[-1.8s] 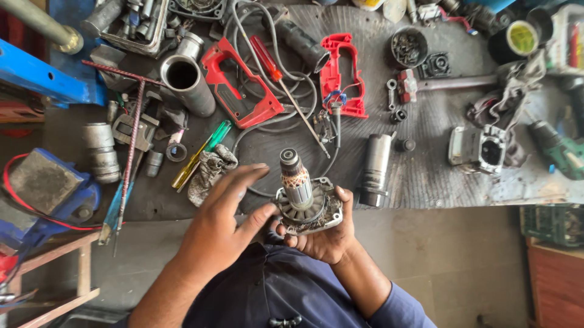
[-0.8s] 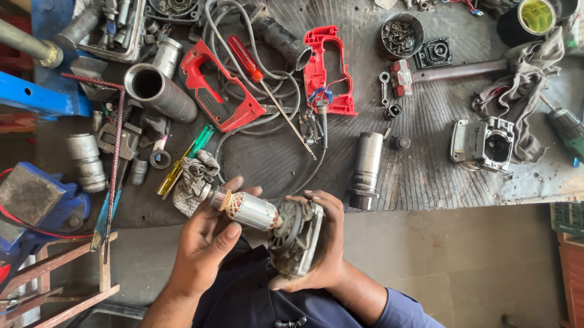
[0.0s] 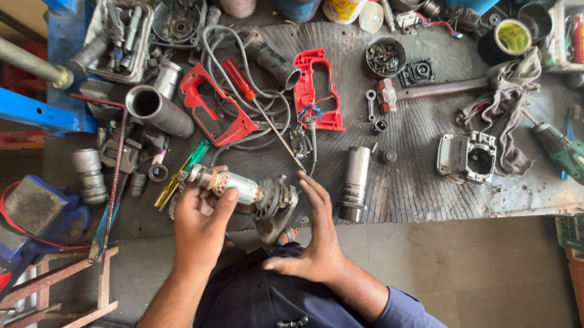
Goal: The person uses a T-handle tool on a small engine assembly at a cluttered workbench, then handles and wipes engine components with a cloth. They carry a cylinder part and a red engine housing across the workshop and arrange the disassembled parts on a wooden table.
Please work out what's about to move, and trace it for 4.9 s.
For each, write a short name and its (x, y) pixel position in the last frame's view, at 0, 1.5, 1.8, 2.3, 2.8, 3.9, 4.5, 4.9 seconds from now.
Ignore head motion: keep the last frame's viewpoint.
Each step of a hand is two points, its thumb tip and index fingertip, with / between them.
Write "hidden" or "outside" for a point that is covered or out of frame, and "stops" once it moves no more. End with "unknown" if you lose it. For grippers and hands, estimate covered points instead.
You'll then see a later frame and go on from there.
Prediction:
motor armature with fan and end plate: (251, 196) (259, 176) stops
greasy whitish rag: (178, 204) (235, 241) (189, 257) (210, 278) (218, 306) (227, 239) (195, 141) (195, 141)
left hand: (235, 189)/(227, 168) (212, 251)/(202, 235) (140, 231)/(182, 250) (199, 290)/(229, 269) (187, 309)/(217, 315) (230, 223)/(233, 208) (166, 266)/(154, 235) outside
right hand: (267, 265)/(305, 183) (267, 251)/(204, 250) outside/(190, 268) outside/(180, 273) (201, 327)/(247, 270) (262, 286)/(220, 241) (273, 236)/(250, 214) (165, 306)/(165, 218)

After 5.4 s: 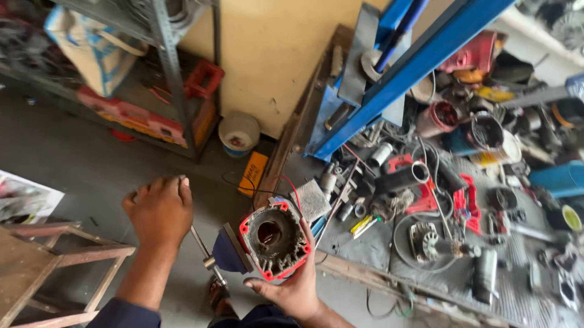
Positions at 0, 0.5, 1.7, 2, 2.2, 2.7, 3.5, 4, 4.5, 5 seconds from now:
red motor housing: (276, 239) (275, 253) outside outside outside outside outside outside outside outside
steel cylinder sleeve: (485, 274) (485, 274) (485, 274) (485, 274) (476, 275) (545, 312) outside outside outside outside
steel vise handle bar: (204, 252) (217, 280) hidden hidden hidden hidden hidden hidden hidden hidden
left hand: (190, 193)/(185, 191) (240, 251)/(246, 248) outside/(434, 316) (476, 287)/(455, 267) (476, 281)/(461, 240) (532, 323)/(541, 293) outside outside outside outside
right hand: (250, 286)/(303, 220) (248, 263)/(294, 218) outside outside outside outside outside outside outside outside

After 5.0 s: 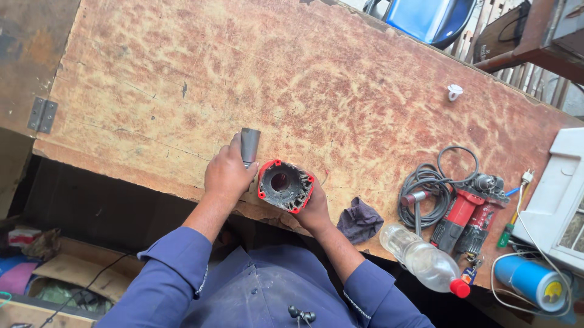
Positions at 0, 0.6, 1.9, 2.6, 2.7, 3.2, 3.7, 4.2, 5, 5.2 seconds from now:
left hand: (257, 158)/(235, 124) (204, 249)/(198, 232) outside outside outside outside outside outside outside outside
right hand: (279, 199)/(295, 170) (298, 232)/(310, 225) outside outside outside outside outside outside outside outside

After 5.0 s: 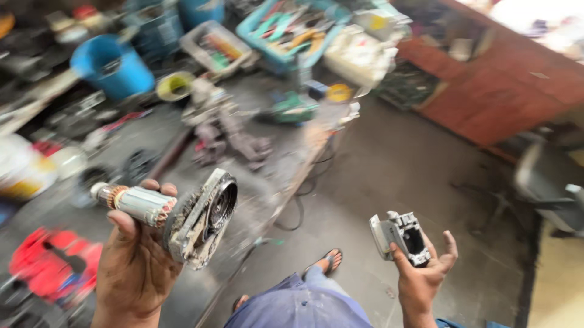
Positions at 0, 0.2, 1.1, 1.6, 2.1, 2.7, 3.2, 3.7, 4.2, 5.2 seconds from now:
motor armature with fan and end plate: (173, 214) (296, 170) (452, 38) outside outside outside outside outside outside outside
aluminium gear case: (401, 239) (461, 236) (532, 109) (532, 67) outside outside stops
left hand: (120, 221)/(160, 192) (260, 160)/(278, 147) (449, 20)/(449, 27) outside outside outside outside outside outside outside
right hand: (394, 247)/(444, 233) (454, 241)/(507, 233) (530, 105)/(572, 105) (533, 60)/(558, 65) outside outside outside outside outside outside

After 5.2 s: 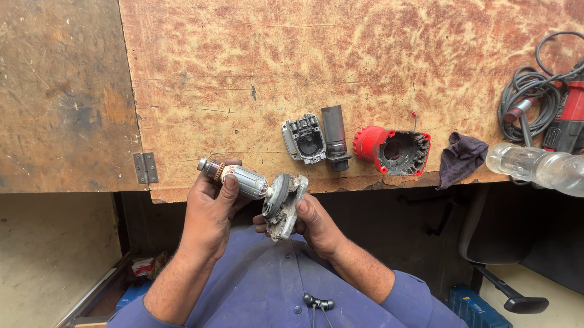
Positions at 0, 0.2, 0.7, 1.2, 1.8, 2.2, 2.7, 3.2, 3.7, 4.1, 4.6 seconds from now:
motor armature with fan and end plate: (260, 191) (260, 190) (260, 190) (260, 188) (261, 174) (262, 159) (263, 151) (260, 151) (263, 149) (260, 149) (250, 154)
left hand: (233, 177)/(237, 164) (229, 175)/(236, 164) (232, 177)/(238, 167) (234, 177)/(239, 168) (254, 167)/(241, 154) (264, 162)/(250, 144) (271, 167)/(260, 143) (259, 173)/(255, 141) (256, 168)/(259, 143) (238, 161)/(241, 142) (230, 178)/(216, 142)
right hand: (304, 202)/(268, 196) (301, 199)/(271, 194) (301, 200)/(271, 197) (303, 193)/(265, 198) (308, 172)/(266, 202) (310, 179)/(282, 199) (297, 185)/(281, 193) (270, 197)/(280, 153) (270, 200)/(280, 158) (266, 203)/(277, 164) (308, 212)/(315, 210)

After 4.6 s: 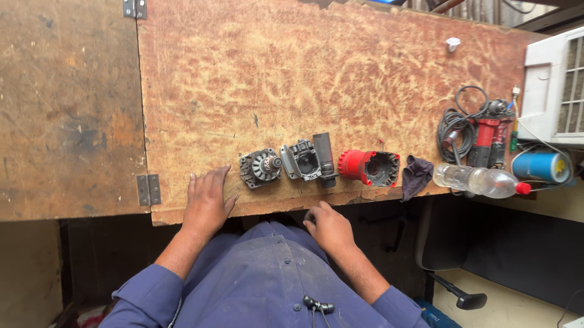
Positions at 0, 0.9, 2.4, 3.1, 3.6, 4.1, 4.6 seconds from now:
left hand: (234, 197)/(222, 163) (408, 299)/(436, 272) outside outside outside outside outside
right hand: (304, 224)/(310, 222) (419, 224)/(377, 208) outside outside outside outside outside

